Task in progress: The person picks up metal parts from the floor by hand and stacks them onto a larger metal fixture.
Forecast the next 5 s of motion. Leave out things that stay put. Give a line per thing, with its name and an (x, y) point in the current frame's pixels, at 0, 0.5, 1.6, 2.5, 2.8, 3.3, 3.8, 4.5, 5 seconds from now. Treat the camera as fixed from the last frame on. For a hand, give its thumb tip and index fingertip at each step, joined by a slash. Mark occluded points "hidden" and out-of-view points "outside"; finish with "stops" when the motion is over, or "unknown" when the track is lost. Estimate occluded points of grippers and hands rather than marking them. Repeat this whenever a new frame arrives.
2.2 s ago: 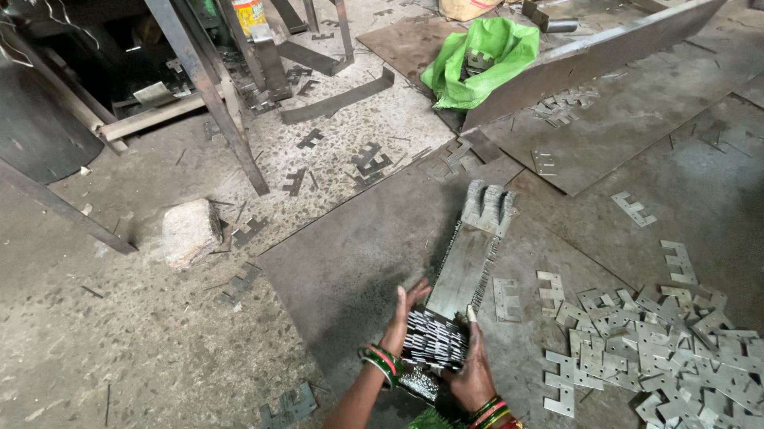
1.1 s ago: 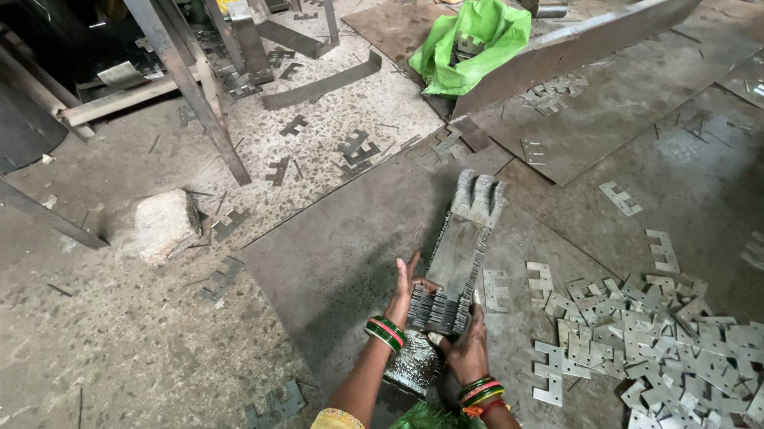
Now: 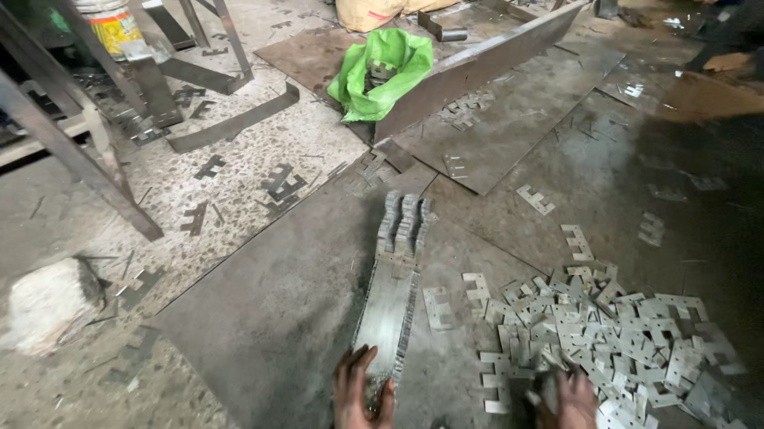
loose handful of E-shaped metal plates: hidden hidden hidden hidden hidden (588, 403) (580, 410) (576, 410) (564, 409)
left hand: (391, 378)/(370, 348) outside outside outside (580, 393)/(577, 377) (569, 364)/(589, 381) (574, 380)/(576, 372) (572, 376)/(579, 385) (572, 376)/(558, 373)
right hand: (525, 393)/(548, 362) outside outside outside (607, 399)/(617, 375) (644, 425)/(653, 391) outside (636, 419)/(620, 384) (648, 424)/(634, 422)

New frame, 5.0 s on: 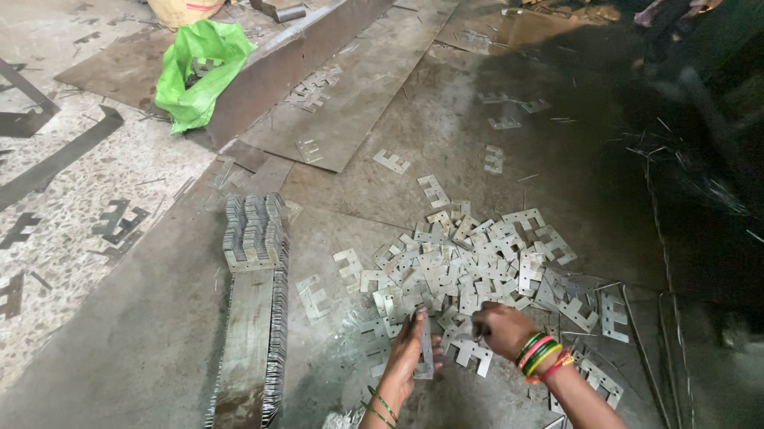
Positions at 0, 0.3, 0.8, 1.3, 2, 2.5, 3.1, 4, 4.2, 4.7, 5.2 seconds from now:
left hand: (419, 315)/(420, 315) (427, 322)/(439, 326) (415, 307)/(426, 318) (415, 313)/(421, 316) (424, 324)/(430, 311) (412, 310)/(416, 310) (385, 304)/(423, 311) (399, 303)/(419, 303) (394, 303)/(419, 304) (407, 308)/(413, 312) (388, 305)/(427, 319)
right hand: (488, 332)/(481, 334) (478, 333)/(469, 319) (475, 355)/(471, 333) (483, 343)/(481, 325) (496, 355)/(481, 322) (460, 348)/(449, 332) (452, 340)/(447, 298) (476, 322)/(468, 307) (475, 331)/(476, 309) (474, 346)/(481, 325) (457, 344)/(474, 321)

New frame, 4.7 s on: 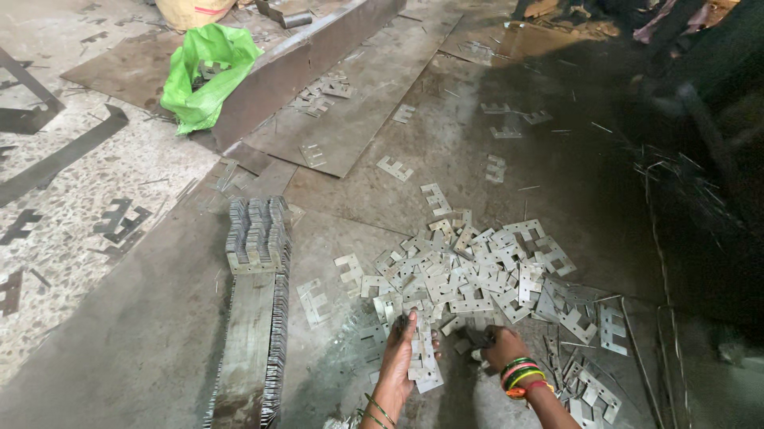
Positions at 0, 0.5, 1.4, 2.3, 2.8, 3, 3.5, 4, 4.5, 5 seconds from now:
loose handful of E-shaped metal plates: (423, 354) (425, 354) (426, 356) (427, 356) (435, 361) (432, 362) (435, 357) (436, 357) (440, 366) (440, 371)
left hand: (412, 314)/(417, 318) (393, 311)/(431, 326) (386, 311)/(435, 325) (391, 308)/(427, 323) (409, 310)/(426, 319) (402, 311)/(437, 326) (409, 316)/(444, 336) (416, 314)/(435, 323) (418, 320)/(440, 332) (415, 318)/(442, 331)
right hand: (478, 355)/(485, 334) (460, 352)/(477, 329) (487, 354)/(485, 337) (488, 338)/(488, 312) (493, 346)/(497, 327) (512, 322)/(518, 303) (538, 340)/(544, 307) (501, 295)/(517, 266) (542, 351)/(544, 331) outside/(510, 392)

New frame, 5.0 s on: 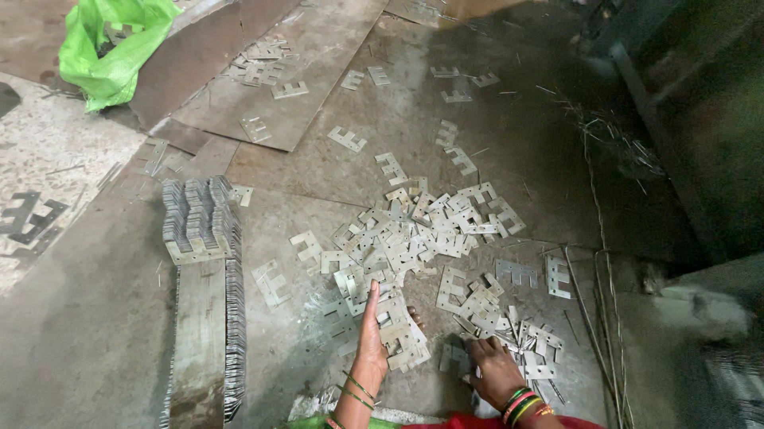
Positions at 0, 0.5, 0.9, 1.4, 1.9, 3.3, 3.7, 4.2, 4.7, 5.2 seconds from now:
grey E-shaped metal plate: (457, 356) (437, 328) hidden hidden hidden hidden hidden hidden hidden hidden
grey E-shaped metal plate: (451, 290) (451, 290) (453, 290) (409, 325) hidden hidden hidden hidden hidden hidden
left hand: (373, 283)/(401, 293) (391, 289)/(403, 296) (379, 286)/(409, 305) (381, 287)/(408, 300) (366, 290)/(403, 300) (396, 294)/(408, 296) (394, 295)/(404, 300) (381, 291)/(405, 298) (400, 298)/(410, 300) (407, 307)/(411, 305)
right hand: (470, 378)/(468, 340) (468, 331)/(466, 314) (493, 305)/(472, 282) (468, 300)/(460, 283) (446, 286)/(470, 279) (510, 317)/(478, 300) (487, 302)/(481, 286) (497, 331)/(494, 304) (498, 288)/(498, 282) (519, 277)/(511, 258)

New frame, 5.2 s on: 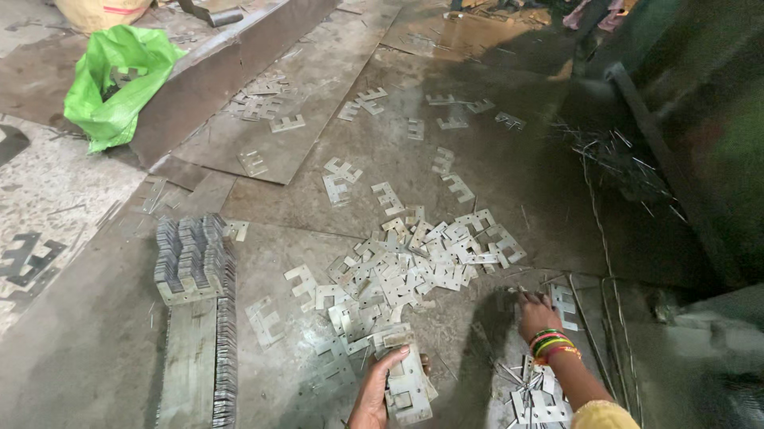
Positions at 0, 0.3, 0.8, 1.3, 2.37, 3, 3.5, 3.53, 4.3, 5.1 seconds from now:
loose handful of E-shaped metal plates: (405, 374) (403, 374) (408, 376) (405, 373) (404, 361) (393, 360) (390, 355) (390, 355) (389, 357) (396, 363)
blue-grey E-shaped metal plate: (525, 298) (515, 319) (410, 362) hidden hidden hidden hidden hidden hidden hidden
left hand: (406, 350)/(411, 346) (400, 343)/(412, 346) (390, 339)/(408, 346) (402, 346)/(416, 349) (408, 349)/(404, 336) (388, 341)/(384, 328) (390, 343)/(386, 330) (390, 343)/(387, 330) (380, 337)/(389, 332) (387, 338)/(394, 334)
right hand: (525, 312)/(516, 292) (527, 322)/(531, 302) (526, 310)/(543, 298) (528, 327)/(522, 311) (486, 347)/(501, 328) (436, 376)/(430, 368) outside/(506, 419) (529, 427)/(513, 416) (464, 383)/(461, 371) (586, 373)/(587, 357)

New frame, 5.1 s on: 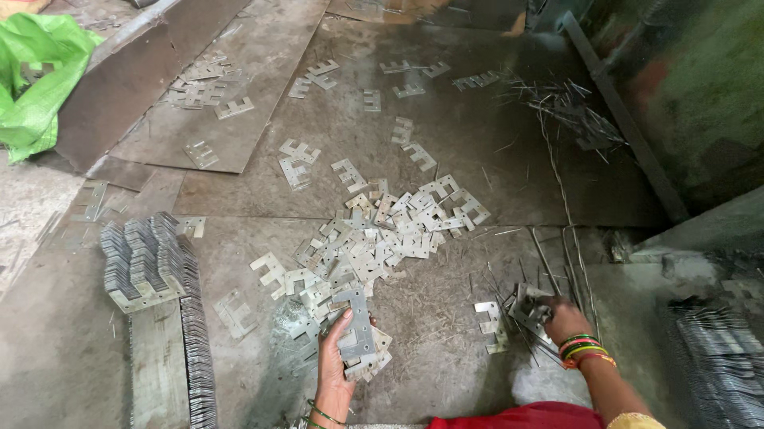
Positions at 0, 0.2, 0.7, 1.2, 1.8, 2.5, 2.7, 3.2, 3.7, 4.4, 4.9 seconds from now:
loose handful of E-shaped metal plates: (361, 334) (360, 334) (362, 337) (376, 341) (379, 341) (378, 335) (367, 336) (360, 316) (362, 328) stops
left hand: (348, 312)/(357, 306) (349, 310)/(357, 304) (351, 314)/(362, 309) (369, 317)/(373, 311) (373, 315)/(368, 310) (354, 313)/(358, 304) (366, 312)/(360, 299) (361, 305)/(352, 296) (347, 303)/(364, 299) (349, 303)/(353, 301) (342, 298)/(353, 298)
right hand: (547, 315)/(547, 301) (543, 322)/(539, 311) (532, 318)/(539, 312) (424, 324)/(408, 312) (448, 345)/(442, 336) (417, 349)/(415, 339) (417, 334)/(415, 329) (412, 231)/(402, 204) (422, 272)/(418, 257) (414, 303)/(417, 283) (421, 282)/(415, 266)

